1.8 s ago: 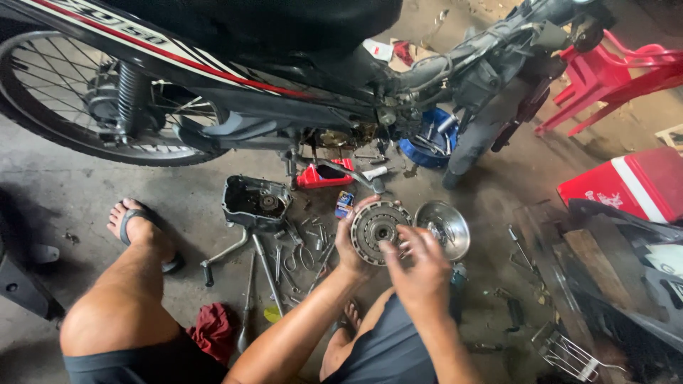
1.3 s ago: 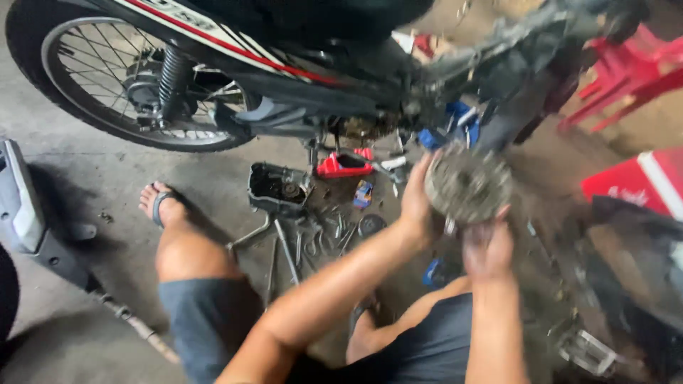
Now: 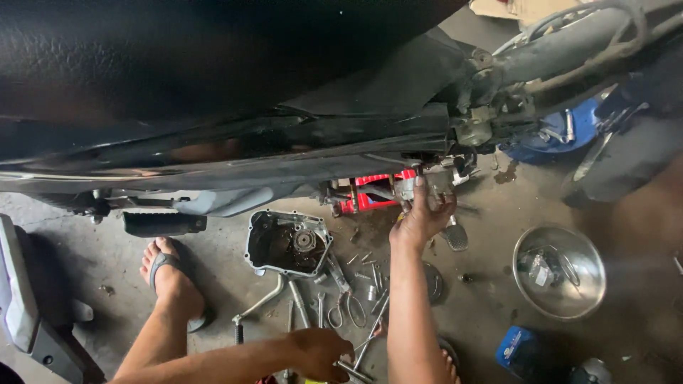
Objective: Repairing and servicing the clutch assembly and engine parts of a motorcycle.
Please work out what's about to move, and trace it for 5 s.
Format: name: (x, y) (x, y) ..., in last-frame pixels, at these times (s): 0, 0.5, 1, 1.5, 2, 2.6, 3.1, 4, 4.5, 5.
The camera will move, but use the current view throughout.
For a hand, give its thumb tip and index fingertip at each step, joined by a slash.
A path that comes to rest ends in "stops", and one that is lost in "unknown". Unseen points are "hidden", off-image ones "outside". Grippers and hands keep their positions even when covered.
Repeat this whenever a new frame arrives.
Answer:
round metal clutch assembly: (425, 186) (413, 184) (412, 175) (412, 174) (422, 186) stops
grey engine crankcase cover: (288, 244) (288, 244) (288, 244) (288, 244) (288, 244) (288, 244) (288, 244) (278, 256) (283, 258) (288, 250)
left hand: (343, 382)/(347, 364) (341, 379)/(344, 364) (335, 372)/(338, 357) (334, 370)/(337, 355) (328, 372)/(333, 357) (308, 365)/(308, 354) (302, 370)/(300, 357) (233, 248)/(229, 240) (274, 280)/(280, 280) (299, 273)/(296, 271)
right hand: (421, 186)/(446, 185) (406, 180)/(428, 182) (393, 182)/(409, 193) (387, 182)/(413, 181) (391, 230)/(417, 220) (472, 309)/(470, 307) (445, 283)/(458, 286) (310, 266)/(317, 267) (317, 278)/(323, 278) (315, 272)/(319, 275)

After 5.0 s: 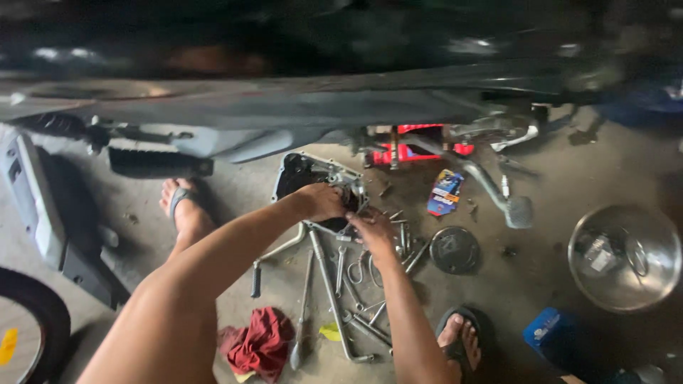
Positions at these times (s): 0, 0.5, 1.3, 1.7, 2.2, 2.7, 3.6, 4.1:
grey engine crankcase cover: (318, 190) (342, 196) stops
small metal nut: hidden (391, 194) (480, 142) hidden hidden hidden hidden hidden
left hand: (334, 213)/(331, 212) (387, 201)/(386, 194) (388, 252)/(392, 244) (370, 261)/(382, 251) (362, 263)/(377, 254) (362, 265)/(377, 255) (357, 266)/(370, 258) (358, 266)/(371, 257)
right hand: (350, 215)/(355, 219) (395, 198)/(403, 196) (469, 135)/(478, 140) (472, 136)/(474, 137) (476, 134)/(482, 134) (485, 139)/(489, 145) (476, 131)/(488, 129) (477, 139)/(489, 138)

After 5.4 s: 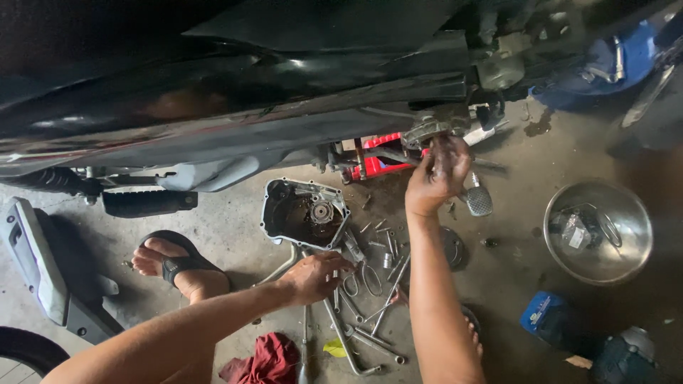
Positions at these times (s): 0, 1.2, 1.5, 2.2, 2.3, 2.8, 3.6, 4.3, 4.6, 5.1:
right hand: (431, 138)/(434, 135) (443, 141)/(449, 144) (438, 143)/(446, 146) (430, 141)/(434, 144) (430, 142)/(434, 143) (438, 139)/(438, 140) (427, 138)/(436, 141) (422, 140)/(434, 139) (423, 138)/(430, 136) (427, 136)/(431, 143)

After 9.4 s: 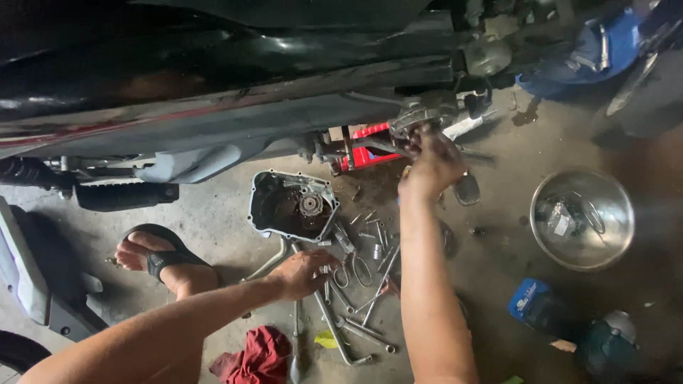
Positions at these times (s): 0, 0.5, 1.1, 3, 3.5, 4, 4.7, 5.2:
left hand: (332, 275)/(339, 265) (330, 274)/(340, 265) (330, 276)/(338, 264) (367, 101)/(412, 87) (370, 127)/(421, 98) (375, 137)/(388, 127) (390, 141)/(406, 123) (406, 138)/(434, 111)
right hand: (428, 129)/(430, 133) (429, 127)/(432, 131) (428, 129)/(432, 132) (427, 132)/(429, 131) (415, 128)/(418, 124) (412, 134)/(420, 135) (417, 134)/(421, 135) (416, 135)/(412, 136)

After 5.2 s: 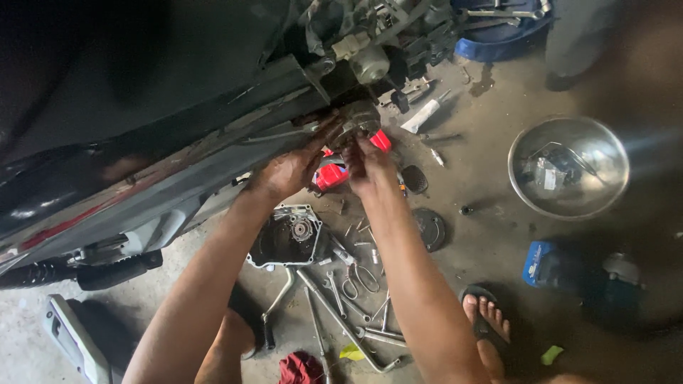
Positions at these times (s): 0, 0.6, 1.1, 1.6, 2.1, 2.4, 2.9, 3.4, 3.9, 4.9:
small dark socket tool: (466, 210) (466, 210) (466, 210) (466, 210) (466, 210) (466, 210) (466, 210) (466, 210) (466, 210) (450, 207)
left hand: (328, 153)/(343, 122) (318, 155)/(337, 122) (318, 158)/(338, 126) (317, 154)/(337, 122) (317, 162)/(331, 140) (326, 157)/(338, 129) (322, 159)/(326, 137) (322, 153)/(338, 125) (326, 160)/(326, 154) (325, 168)/(332, 143)
right hand: (362, 139)/(361, 141) (361, 135)/(366, 145) (355, 137)/(359, 141) (348, 136)/(350, 139) (351, 140)/(351, 136) (352, 145)/(352, 142) (360, 155)/(366, 151) (355, 149)/(359, 135) (359, 163)/(362, 157) (445, 204)/(444, 204)

